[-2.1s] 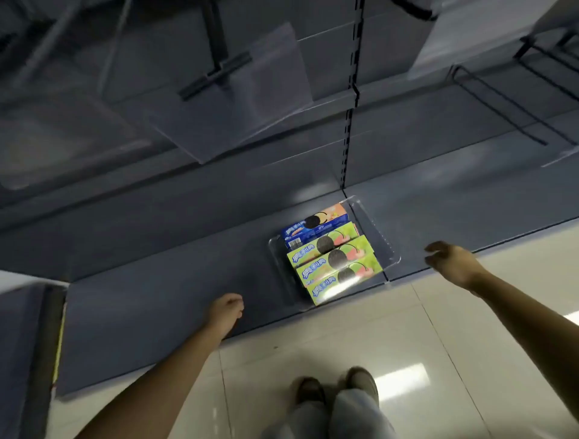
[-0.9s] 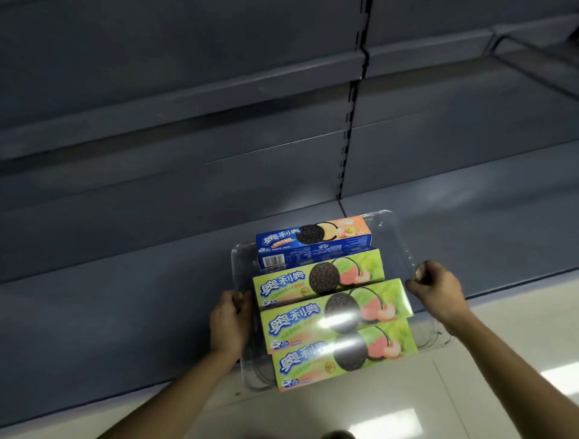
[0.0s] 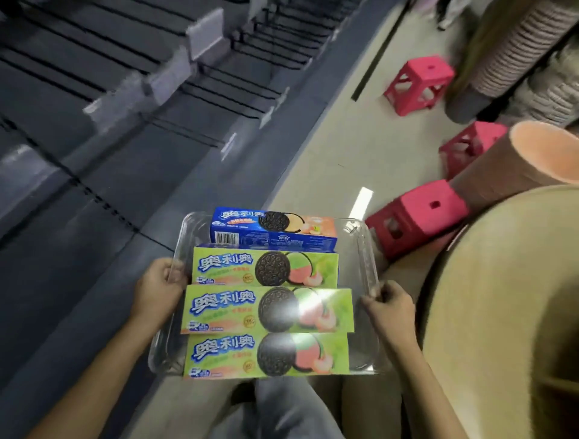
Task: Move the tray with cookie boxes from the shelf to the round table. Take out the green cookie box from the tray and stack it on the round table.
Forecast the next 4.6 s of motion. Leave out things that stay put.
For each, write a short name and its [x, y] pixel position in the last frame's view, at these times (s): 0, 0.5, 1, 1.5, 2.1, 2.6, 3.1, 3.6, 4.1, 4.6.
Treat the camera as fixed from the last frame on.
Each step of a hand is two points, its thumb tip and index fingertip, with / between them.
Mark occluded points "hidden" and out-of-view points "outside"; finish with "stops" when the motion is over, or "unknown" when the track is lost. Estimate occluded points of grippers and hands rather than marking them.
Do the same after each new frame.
clear plastic tray: [269, 294] [440, 264] [526, 262] [539, 283] [547, 289] [554, 285] stops
green cookie box: [265, 269] [468, 244] [558, 258] [562, 286] [566, 288] outside outside outside outside outside
green cookie box: [268, 310] [446, 271] [527, 262] [541, 271] [557, 266] outside outside outside outside outside
green cookie box: [266, 355] [402, 303] [469, 271] [476, 269] [482, 264] stops
orange and blue cookie box: [274, 228] [497, 223] outside outside outside outside stops
left hand: [192, 270]/[192, 263] [399, 198]/[393, 193] [520, 206]/[519, 202] [542, 239]/[542, 237] [556, 244]/[548, 242] outside outside outside outside outside
right hand: [369, 302]/[384, 308] [518, 343]/[546, 364] [567, 355]/[557, 366] [534, 367]/[537, 369] [551, 370]/[547, 374] [553, 277]/outside [558, 267]/outside outside outside outside

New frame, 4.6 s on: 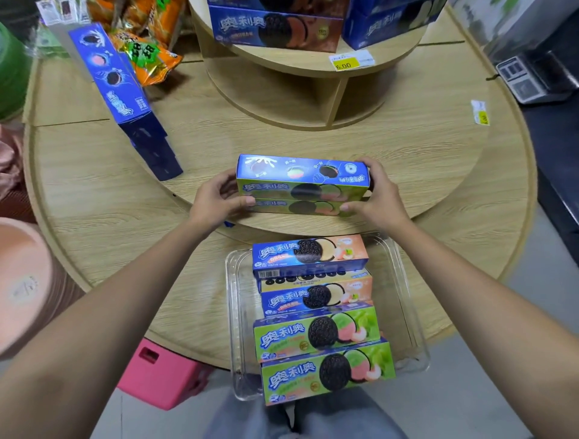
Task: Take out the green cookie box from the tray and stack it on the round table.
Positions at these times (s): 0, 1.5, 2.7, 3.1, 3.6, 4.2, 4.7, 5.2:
green cookie box: [317, 331] [318, 329] [301, 162] [304, 169] stops
green cookie box: [328, 372] [327, 370] [342, 126] [312, 127] [311, 128] [314, 132] [309, 135] [309, 138]
left hand: [251, 205]/[244, 176] [287, 347]/[264, 323] [255, 167]/[242, 132] [255, 167]/[245, 134] [247, 160]/[239, 129] [245, 165]/[241, 133] [246, 169]/[233, 130] [236, 293]/[219, 278]
right hand: [341, 210]/[355, 163] [354, 389]/[376, 343] [398, 165]/[417, 117] [366, 155]/[378, 112] [366, 168]/[376, 111] [371, 177]/[384, 121] [365, 175]/[381, 118] [388, 276]/[405, 268]

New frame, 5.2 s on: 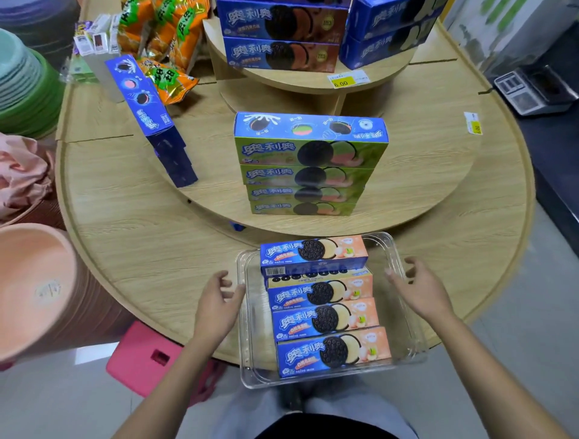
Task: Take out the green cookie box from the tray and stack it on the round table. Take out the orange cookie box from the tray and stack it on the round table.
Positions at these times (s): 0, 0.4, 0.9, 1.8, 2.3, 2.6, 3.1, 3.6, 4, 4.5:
clear plastic tray: [329, 308] [323, 310] [392, 338] outside [556, 222] [538, 209] [526, 200] stops
orange and blue cookie box: [314, 253] [314, 253] [314, 253] [314, 253] [314, 253] [314, 253] [314, 253] [314, 253] [426, 197] [451, 192]
orange and blue cookie box: [319, 290] [319, 290] [319, 290] [319, 290] [319, 290] [319, 290] [319, 290] [319, 290] [453, 216] [486, 208]
left hand: [245, 287]/[230, 275] [252, 308]/[240, 310] [300, 303]/[290, 306] [490, 260]/[483, 267] [475, 241]/[470, 249] [476, 243]/[472, 253] [478, 243]/[477, 255] [490, 204]/[466, 213] [471, 186]/[446, 209] [496, 199]/[465, 196]
right hand: [387, 272]/[404, 266] [392, 297]/[406, 308] [465, 343]/[473, 350] outside outside [550, 183]/[569, 180] [532, 172]/[551, 165] [524, 165]/[512, 150] [512, 195]/[489, 178] [538, 190]/[514, 172]

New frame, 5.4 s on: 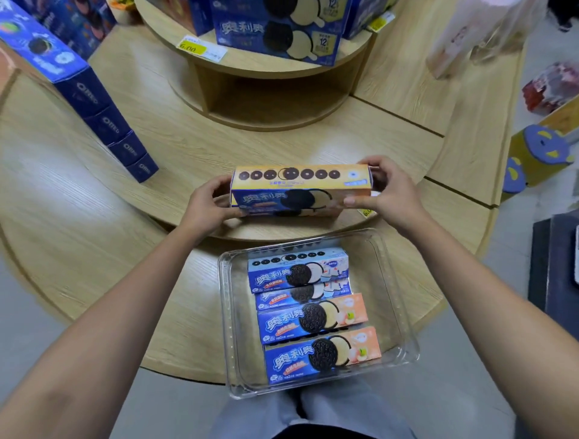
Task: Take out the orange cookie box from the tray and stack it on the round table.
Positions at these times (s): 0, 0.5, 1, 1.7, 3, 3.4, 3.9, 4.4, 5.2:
orange and blue cookie box: [291, 209] [290, 210] [271, 212] [261, 210] stops
orange and blue cookie box: [301, 186] [293, 183] [272, 186] [261, 194] stops
orange and blue cookie box: [312, 318] [312, 318] [312, 318] [312, 318] [290, 297] [262, 175] [260, 169] [262, 181] [261, 179]
orange and blue cookie box: [322, 355] [322, 355] [322, 355] [322, 355] [318, 357] [312, 309] [269, 111] [259, 137] [259, 138]
left hand: [245, 216]/[238, 183] [242, 213]/[238, 183] [220, 215]/[217, 186] [224, 249]/[211, 227] [254, 330]/[244, 284] [215, 208]/[197, 156] [218, 184]/[207, 147] [205, 177]/[193, 142] [197, 175]/[189, 145]
right hand: [345, 206]/[356, 170] [335, 205]/[342, 169] [317, 210]/[322, 171] [333, 243]/[343, 211] [359, 376]/[358, 332] [366, 324]/[363, 278] [324, 159]/[344, 105] [308, 170]/[320, 117] [312, 176]/[323, 109]

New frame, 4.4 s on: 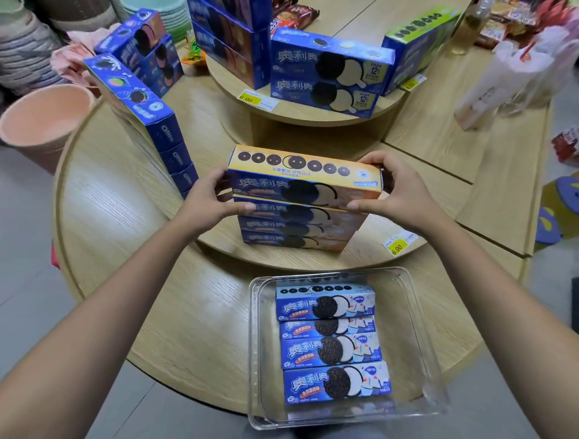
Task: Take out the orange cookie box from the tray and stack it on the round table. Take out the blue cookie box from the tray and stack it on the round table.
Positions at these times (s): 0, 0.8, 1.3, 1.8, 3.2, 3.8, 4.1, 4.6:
clear plastic tray: [342, 347] [342, 347] [342, 347] [342, 347] [495, 382] [552, 313] [538, 284] [513, 271]
orange and blue cookie box: [304, 177] [303, 177] [303, 179] [354, 176] stops
left hand: [253, 207]/[245, 177] [246, 205]/[241, 179] [246, 208]/[239, 180] [236, 301]/[234, 296] [396, 361]/[387, 366] [457, 305]/[450, 313] [459, 295]/[454, 304] [458, 318]/[454, 330]
right hand: [347, 208]/[359, 163] [348, 214]/[363, 157] [347, 215]/[370, 159] [404, 278]/[418, 264] [567, 368]/outside outside outside [529, 231]/[538, 233]

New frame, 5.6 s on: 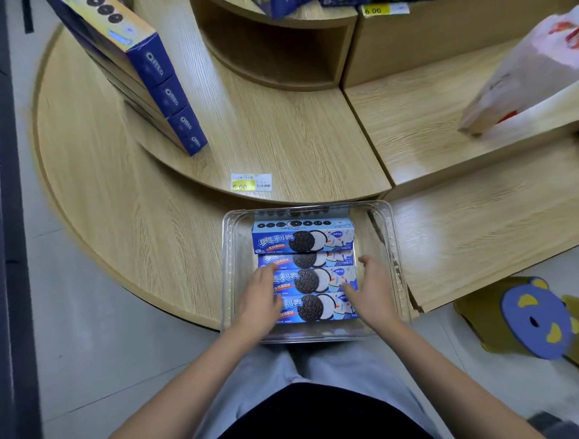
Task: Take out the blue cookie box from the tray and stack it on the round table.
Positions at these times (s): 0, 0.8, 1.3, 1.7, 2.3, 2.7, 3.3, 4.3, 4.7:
blue cookie box: [309, 281] [303, 279] [315, 273] [356, 216] [360, 101] [311, 124] stops
blue cookie box: [312, 308] [320, 313] [309, 315] [295, 255] [305, 141] [305, 158] stops
left hand: [278, 295]/[271, 267] [297, 326]/[279, 303] [283, 334]/[269, 304] [249, 274]/[239, 239] [260, 148]/[252, 118] [260, 156]/[254, 127] [259, 148]/[253, 122] [267, 262]/[267, 231] [263, 260]/[270, 240]
right hand: [343, 285]/[354, 265] [331, 284]/[351, 266] [342, 282]/[358, 258] [399, 233]/[415, 203] [399, 121]/[422, 95] [349, 146]/[364, 111] [347, 154]/[363, 116] [325, 264]/[345, 248] [319, 273]/[346, 257]

